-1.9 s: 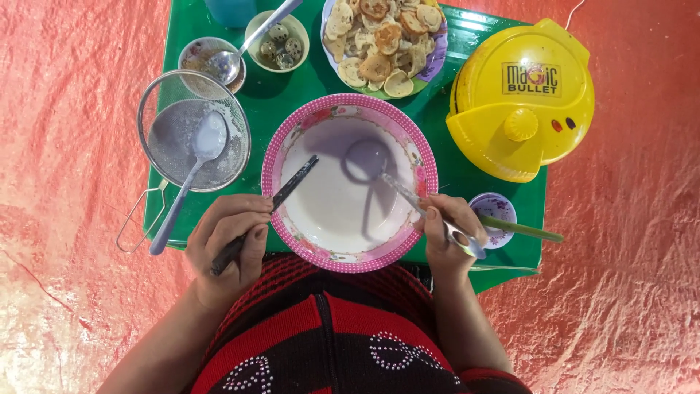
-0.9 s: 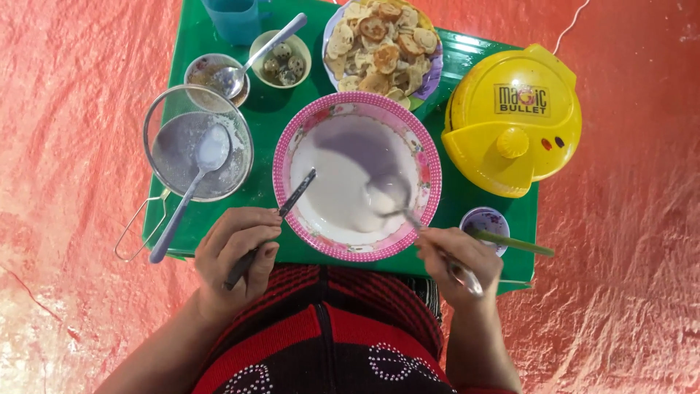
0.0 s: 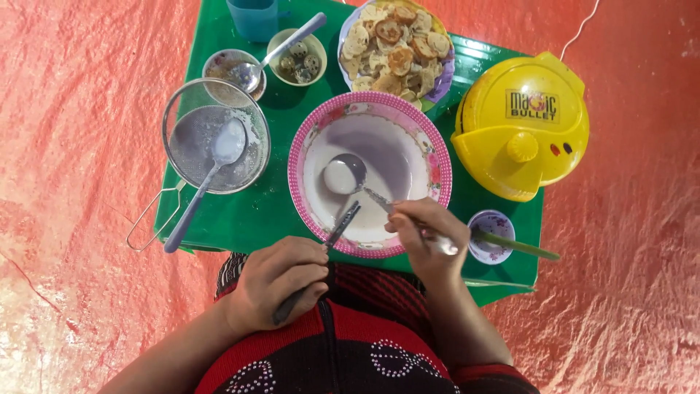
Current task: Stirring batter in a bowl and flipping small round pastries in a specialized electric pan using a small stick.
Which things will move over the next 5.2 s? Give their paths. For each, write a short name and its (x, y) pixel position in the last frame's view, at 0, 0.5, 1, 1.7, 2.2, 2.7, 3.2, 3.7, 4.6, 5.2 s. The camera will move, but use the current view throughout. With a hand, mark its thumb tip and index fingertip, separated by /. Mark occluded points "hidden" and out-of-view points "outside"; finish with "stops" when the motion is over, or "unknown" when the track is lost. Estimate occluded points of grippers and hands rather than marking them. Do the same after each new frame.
metal ladle: (383, 204) (427, 171) (381, 192) (399, 180) (412, 192) (418, 221) (425, 183) (388, 200) (424, 225) (387, 180)
black chopsticks: (320, 255) (328, 245) (306, 246) (287, 247) (288, 236) (287, 237) (298, 230) (299, 224) (295, 234) (307, 249)
left hand: (330, 282)/(323, 272) (336, 282)/(329, 265) (317, 275)/(306, 267) (288, 285)/(289, 274) (292, 263)/(293, 259) (281, 270)/(285, 260) (304, 250)/(303, 250) (294, 267)/(299, 251) (293, 270)/(298, 257) (312, 281)/(311, 273)
right hand: (394, 220)/(398, 207) (423, 246)/(434, 241) (389, 218)/(398, 202) (405, 197)/(403, 187) (416, 206)/(412, 200) (435, 232)/(430, 216) (440, 197)/(438, 189) (401, 213)/(393, 205) (441, 229)/(440, 219) (400, 196)/(397, 191)

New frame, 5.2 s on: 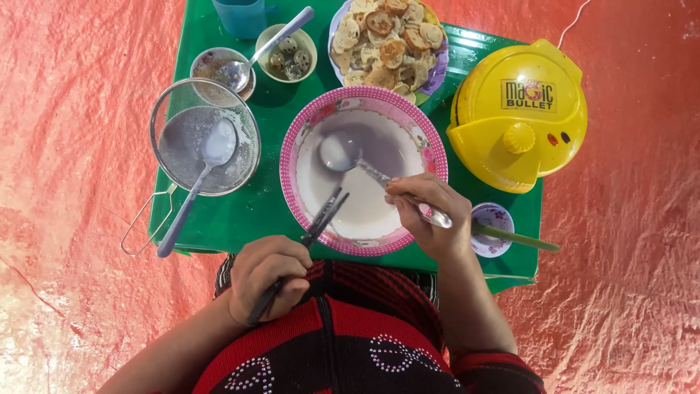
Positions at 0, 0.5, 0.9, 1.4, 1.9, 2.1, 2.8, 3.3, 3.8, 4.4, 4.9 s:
metal ladle: (380, 178) (428, 162) (390, 204) (407, 233) (422, 221) (391, 199) (389, 182) (401, 230) (367, 204) (400, 183) (412, 209)
black chopsticks: (301, 250) (302, 246) (297, 243) (290, 234) (294, 245) (300, 255) (294, 244) (292, 240) (308, 259) (309, 257) (297, 240)
left hand: (306, 282)/(306, 273) (311, 272)/(301, 272) (298, 268)/(300, 266) (291, 257)/(296, 256) (305, 267)/(300, 267) (311, 277)/(305, 276) (296, 270)/(300, 265) (296, 265)/(301, 260) (310, 290)/(316, 283) (309, 283)/(320, 281) (300, 270)/(308, 264)
right hand: (394, 194)/(390, 189) (450, 274)/(458, 270) (403, 228)/(400, 213) (419, 247)/(422, 230) (423, 231)/(430, 218) (393, 229)/(398, 210) (391, 207)/(392, 199) (415, 241)/(414, 229) (380, 220)/(374, 215) (417, 238)/(414, 222) (419, 225)/(425, 211)

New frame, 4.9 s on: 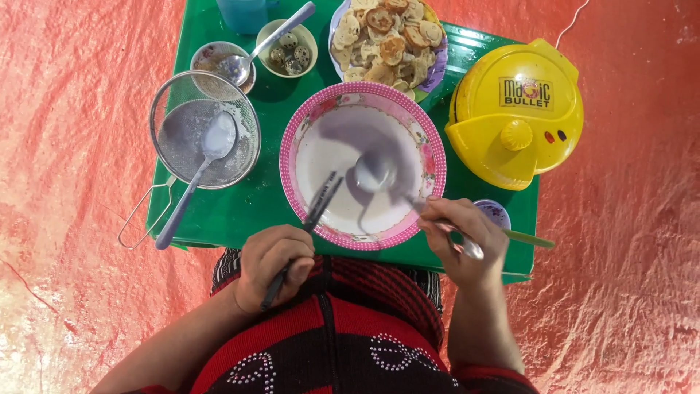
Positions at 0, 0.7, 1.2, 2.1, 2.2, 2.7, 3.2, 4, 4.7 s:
metal ladle: (416, 204) (388, 220) (416, 219) (397, 221) (417, 202) (408, 182) (412, 184) (412, 227) (371, 189)
black chopsticks: (303, 233) (295, 230) (293, 226) (291, 227) (293, 229) (294, 235) (291, 229) stops
left hand: (306, 262)/(313, 257) (298, 253)/(302, 252) (296, 253)/(300, 250) (291, 259)/(298, 250) (294, 260)/(300, 251) (295, 261)/(301, 257) (295, 248)/(297, 255) (290, 255)/(296, 250) (289, 265)/(294, 254)
right hand: (423, 219)/(429, 206) (394, 229)/(399, 217) (423, 223)/(421, 213) (409, 225)/(410, 215) (427, 211)/(430, 200) (417, 195)/(414, 189) (416, 198)/(413, 194) (418, 233)/(414, 224) (377, 205)/(370, 199)

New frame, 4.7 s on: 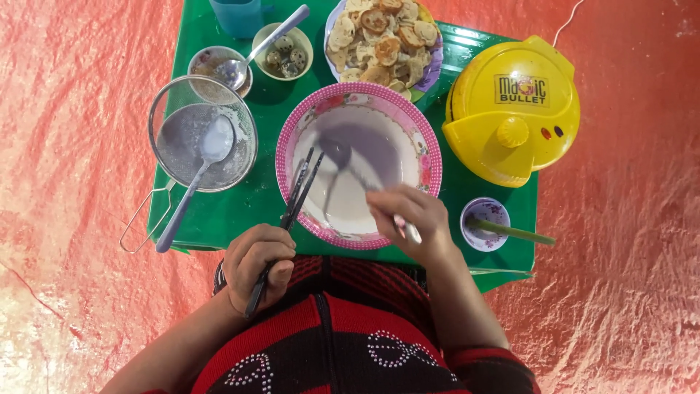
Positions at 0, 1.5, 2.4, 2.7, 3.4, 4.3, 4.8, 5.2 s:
metal ladle: (367, 188) (444, 182) (405, 219) (417, 202) (390, 187) (417, 211) (391, 179) (376, 187)
black chopsticks: (284, 229) (311, 193) (290, 189) (286, 193) (291, 193) (301, 227) (311, 237) (321, 241)
left hand: (286, 264)/(292, 253) (315, 196)/(320, 183) (294, 191)/(292, 184) (291, 191)/(287, 184) (290, 187)/(288, 185) (306, 227)/(306, 227) (316, 240)/(322, 238) (324, 244)/(327, 247)
right hand: (374, 204)/(366, 198) (486, 265)/(487, 247) (445, 217)/(438, 205) (453, 228)/(452, 214) (400, 228)/(398, 215) (429, 225)/(437, 208) (394, 203)/(396, 190) (385, 210)/(387, 195)

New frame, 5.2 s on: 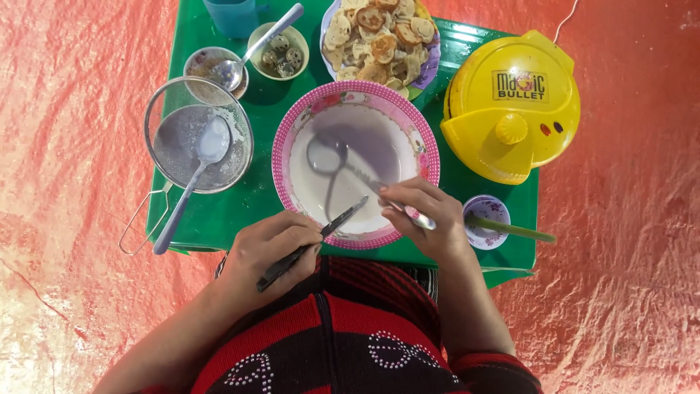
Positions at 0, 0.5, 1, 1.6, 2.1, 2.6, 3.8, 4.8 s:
metal ladle: (370, 184) (407, 226) (417, 202) (414, 216) (391, 171) (410, 214) (375, 198) (381, 205)
black chopsticks: (314, 240) (286, 199) (288, 216) (282, 209) (276, 208) (280, 210) (287, 213) (280, 221)
left hand: (316, 243)/(320, 246) (290, 203)/(290, 203) (287, 218)/(287, 219) (280, 208)/(281, 209) (270, 207)/(272, 209) (280, 208)/(280, 212) (314, 253)/(313, 237) (315, 259)/(309, 242)
right hand: (380, 207)/(381, 192) (425, 240)/(419, 224) (429, 211)/(425, 204) (433, 218)/(424, 213) (396, 193)/(394, 188) (437, 213)/(431, 207) (406, 257)/(417, 230) (471, 182)/(480, 134)

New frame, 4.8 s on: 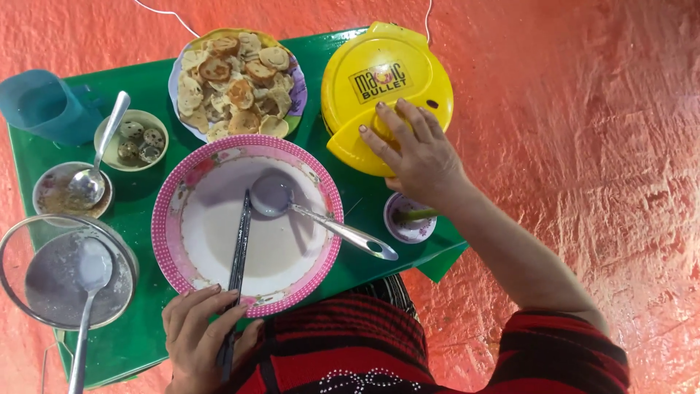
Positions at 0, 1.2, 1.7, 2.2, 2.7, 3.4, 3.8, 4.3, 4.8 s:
yellow electric pan lid: (387, 98) hidden (410, 35) stops
small wooden toothpick: (352, 208) (352, 208) (352, 208) (352, 208) (352, 208) hidden hidden hidden (400, 154)
left hand: (261, 319)/(245, 308) (268, 324)/(239, 301) (269, 326)/(238, 304) (269, 327)/(223, 312) (254, 352)/(193, 354) (240, 364)/(189, 340) (241, 359)/(194, 338) (248, 350)/(199, 334) (245, 344)/(198, 332)

